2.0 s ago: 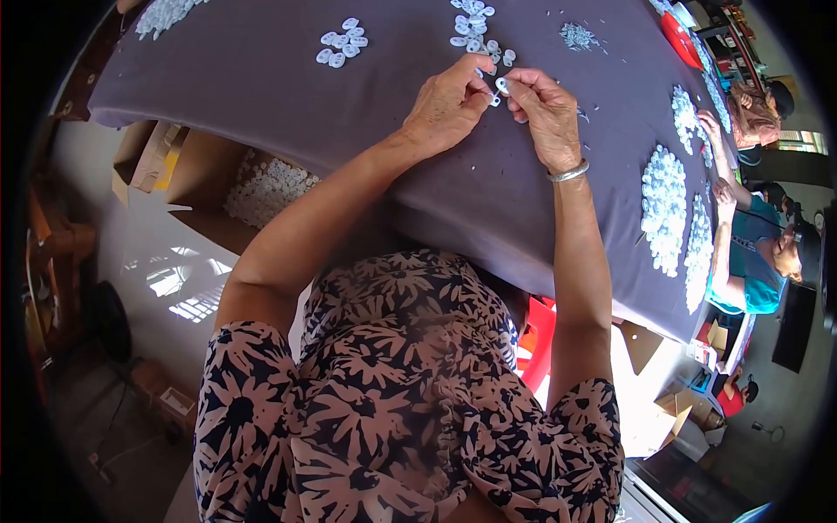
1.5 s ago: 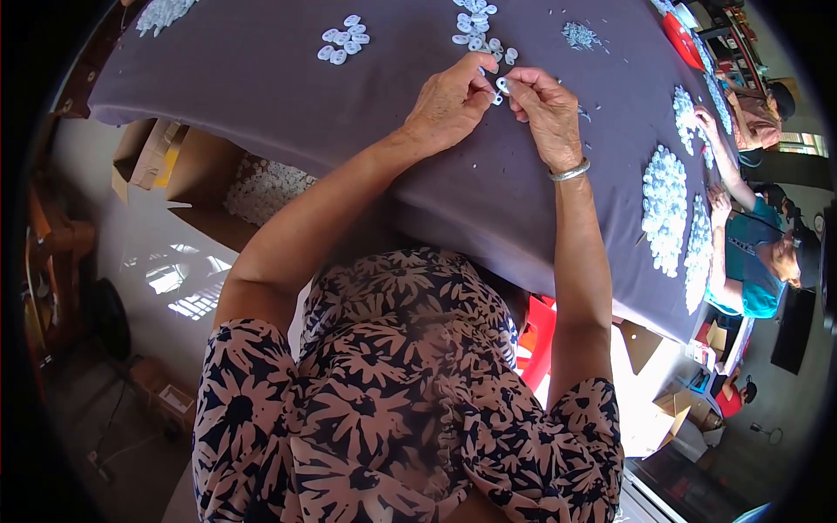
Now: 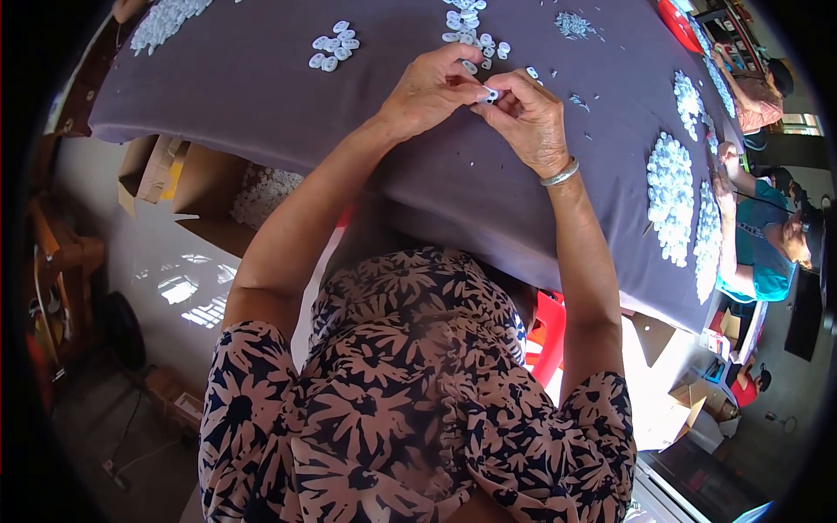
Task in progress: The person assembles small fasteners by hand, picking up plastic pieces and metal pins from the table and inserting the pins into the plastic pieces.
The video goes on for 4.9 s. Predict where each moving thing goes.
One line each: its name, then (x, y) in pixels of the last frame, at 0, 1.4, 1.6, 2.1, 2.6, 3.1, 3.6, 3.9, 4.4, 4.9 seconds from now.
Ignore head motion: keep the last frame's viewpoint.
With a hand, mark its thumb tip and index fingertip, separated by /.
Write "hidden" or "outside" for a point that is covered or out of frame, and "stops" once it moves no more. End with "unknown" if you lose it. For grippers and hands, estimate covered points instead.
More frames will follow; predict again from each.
white oval plastic shell: (493, 94) (482, 112) hidden hidden hidden hidden hidden hidden hidden hidden
left hand: (484, 91)/(487, 64) (479, 99)/(488, 77) (479, 98)/(497, 69) (393, 35)/(395, 37) (293, 7)/(299, 3) (458, 76)/(464, 66) (456, 84)/(463, 78) (456, 83)/(461, 77) unknown
right hand: (482, 105)/(489, 85) (468, 115)/(491, 113) (466, 112)/(490, 112) (466, 116)/(488, 111) (487, 94)/(498, 113) (463, 109)/(485, 116) (467, 112)/(485, 119) (468, 112)/(485, 119) (464, 109)/(484, 117) (464, 110)/(475, 111)

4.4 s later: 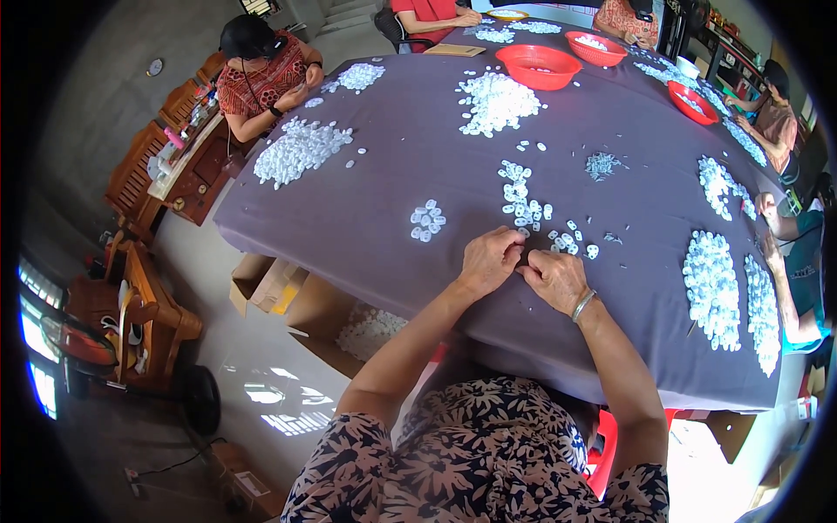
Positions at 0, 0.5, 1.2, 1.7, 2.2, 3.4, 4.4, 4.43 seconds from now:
small white plastic insert: (591, 251) (591, 251) (591, 251) (586, 246) (582, 235) hidden hidden hidden
right hand: (525, 267)/(540, 271) (523, 269)/(531, 268) (611, 231)/(612, 226) (591, 241)/(595, 236) (586, 233)/(586, 227) (594, 238)/(594, 233) (548, 258)/(543, 256) (549, 255)/(545, 253)

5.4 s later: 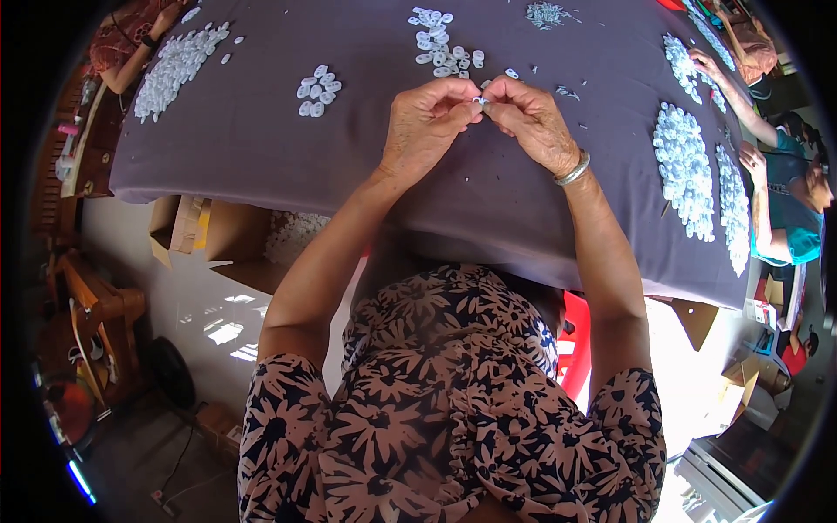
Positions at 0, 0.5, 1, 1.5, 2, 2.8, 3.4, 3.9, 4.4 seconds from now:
small white plastic insert: (480, 101) (478, 100) (464, 104) (438, 86) stops
left hand: (477, 104)/(480, 96) (472, 105)/(475, 97) (460, 109)/(463, 84) (435, 88)/(422, 66) (435, 90)/(423, 65) (436, 89)/(422, 66) (440, 90)/(427, 67) stops
right hand: (490, 106)/(485, 110) (486, 108)/(481, 109) (473, 111)/(473, 110) (451, 144)/(469, 136) (451, 145)/(470, 137) (493, 91)/(493, 89) (525, 66)/(536, 67) (532, 57)/(529, 60) (526, 62)/(520, 62)

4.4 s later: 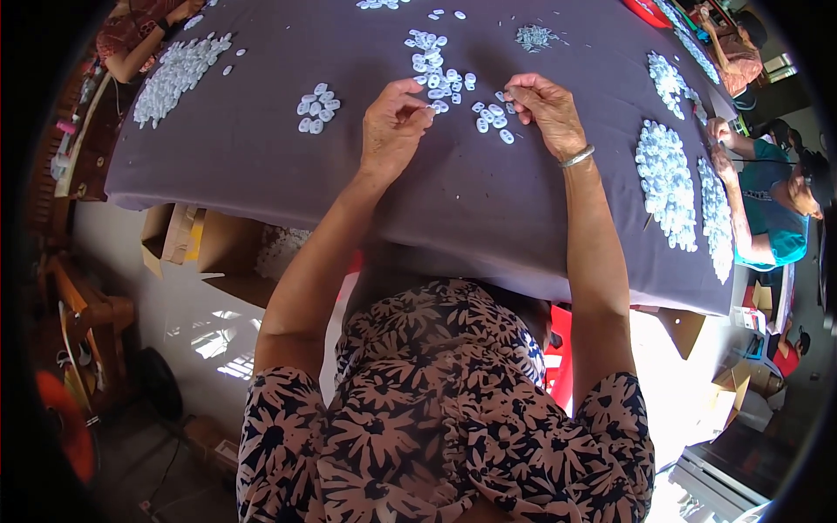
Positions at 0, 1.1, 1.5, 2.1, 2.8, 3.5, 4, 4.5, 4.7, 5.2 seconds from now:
small white plastic insert: (433, 107) (433, 109) (442, 119) (455, 135) (455, 135) (455, 135) (455, 135) (454, 136) (457, 135) (462, 131)
thin metal pin: (505, 92) (532, 81) (510, 87) (455, 108) (452, 112) (483, 97) hidden hidden hidden hidden
left hand: (433, 112)/(425, 90) (432, 112)/(425, 91) (455, 137)/(455, 127) (457, 120)/(444, 87) (443, 113)/(441, 88) (432, 120)/(434, 101) (405, 97)/(406, 80) (413, 97)/(413, 79) (425, 102)/(426, 83) (456, 131)/(457, 102)
right hand: (515, 86)/(510, 85) (533, 79)/(529, 85) (515, 83)/(510, 89) (458, 105)/(456, 112) (456, 108)/(454, 114) (491, 100)/(488, 100) (477, 104)/(476, 95) (459, 139)/(461, 127) (459, 138)/(464, 128) (460, 121)/(460, 111)

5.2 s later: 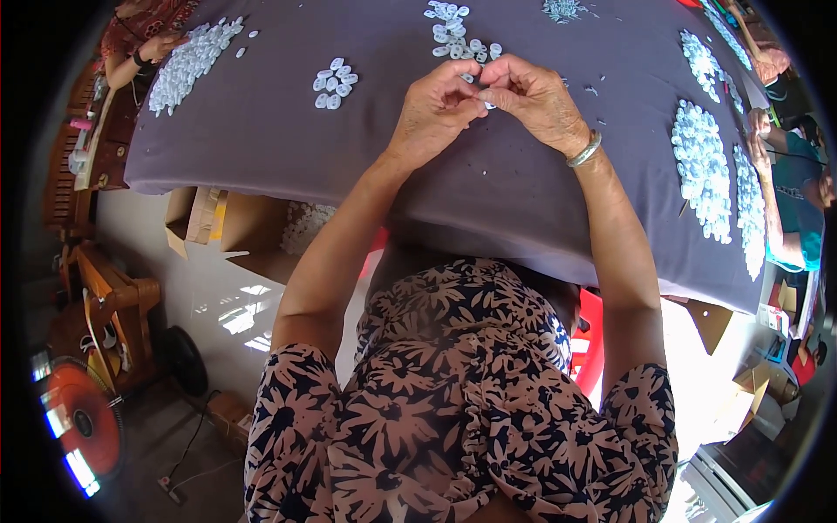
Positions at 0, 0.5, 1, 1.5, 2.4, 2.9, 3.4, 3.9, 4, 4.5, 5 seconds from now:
small white plastic insert: (488, 103) (482, 87) (477, 77) (474, 86) (445, 71) (486, 93) (487, 98) stops
white oval plastic shell: hidden hidden hidden hidden hidden (506, 74) (494, 84) stops
left hand: (481, 104)/(482, 73) (477, 89)/(471, 67) (477, 85)/(475, 69) (471, 87)/(471, 73) (444, 75)/(437, 48) (482, 95)/(476, 67) (480, 99)/(478, 73) (486, 100)/(481, 72) (486, 101)/(480, 72) (486, 101)/(484, 96) (485, 100)/(484, 95)
right hand: (485, 93)/(485, 83) (496, 80)/(493, 76) (489, 81)/(483, 80) (485, 86)/(480, 89) (472, 92)/(481, 89) (510, 71)/(507, 73) (498, 77)/(491, 80) (494, 80)/(489, 83) stops

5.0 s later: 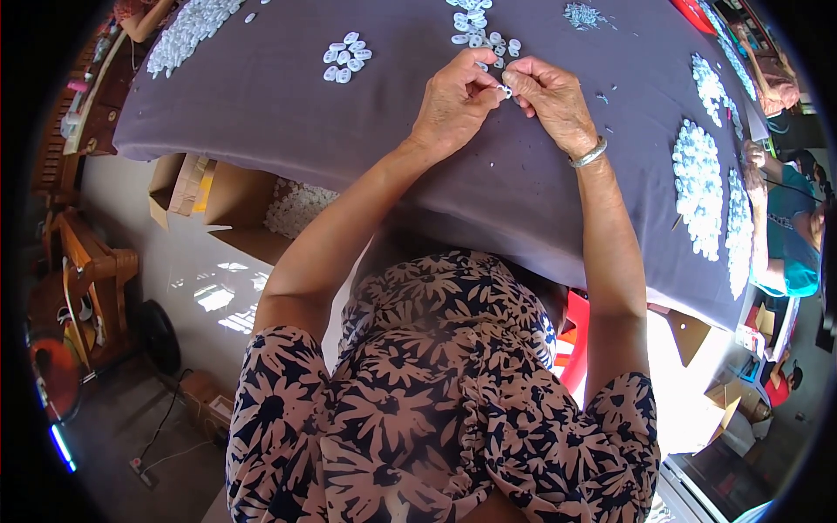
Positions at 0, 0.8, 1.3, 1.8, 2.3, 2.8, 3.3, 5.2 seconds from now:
small white plastic insert: (506, 92) (502, 92) (502, 86) (493, 75) (496, 80) (494, 84) (496, 94) (487, 76)
left hand: (498, 93)/(497, 88) (498, 90)/(489, 67) (493, 86)/(481, 58) (488, 79)/(480, 53) (494, 84)/(489, 59) (497, 85)/(484, 55) (488, 92)/(480, 73) (480, 79)/(468, 50)
right hand: (507, 72)/(501, 76) (499, 75)/(501, 80) (507, 67)/(502, 71) (501, 79)/(498, 84) (508, 83)/(503, 87) (505, 76)/(502, 81) (500, 85)/(503, 90) (514, 76)/(519, 90)

